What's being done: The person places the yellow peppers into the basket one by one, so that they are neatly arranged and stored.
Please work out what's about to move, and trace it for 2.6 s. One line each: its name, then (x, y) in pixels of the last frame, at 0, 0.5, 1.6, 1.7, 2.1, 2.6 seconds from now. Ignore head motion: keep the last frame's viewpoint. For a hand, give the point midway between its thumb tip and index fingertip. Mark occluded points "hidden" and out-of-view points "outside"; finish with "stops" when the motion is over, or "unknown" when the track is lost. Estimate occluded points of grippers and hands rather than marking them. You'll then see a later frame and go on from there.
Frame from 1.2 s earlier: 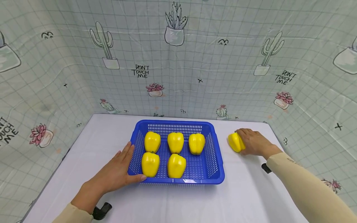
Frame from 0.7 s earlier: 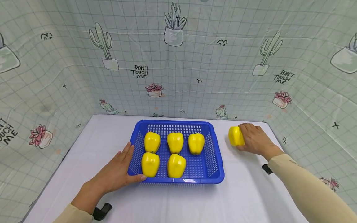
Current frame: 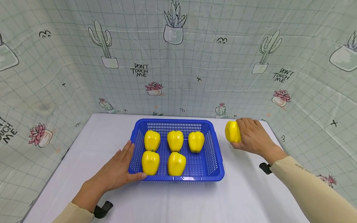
yellow bell pepper: (233, 132) (213, 133) (199, 157) (199, 158) (198, 160) (197, 162)
right hand: (235, 133) (216, 136) (201, 157) (200, 158) (199, 159) (199, 163)

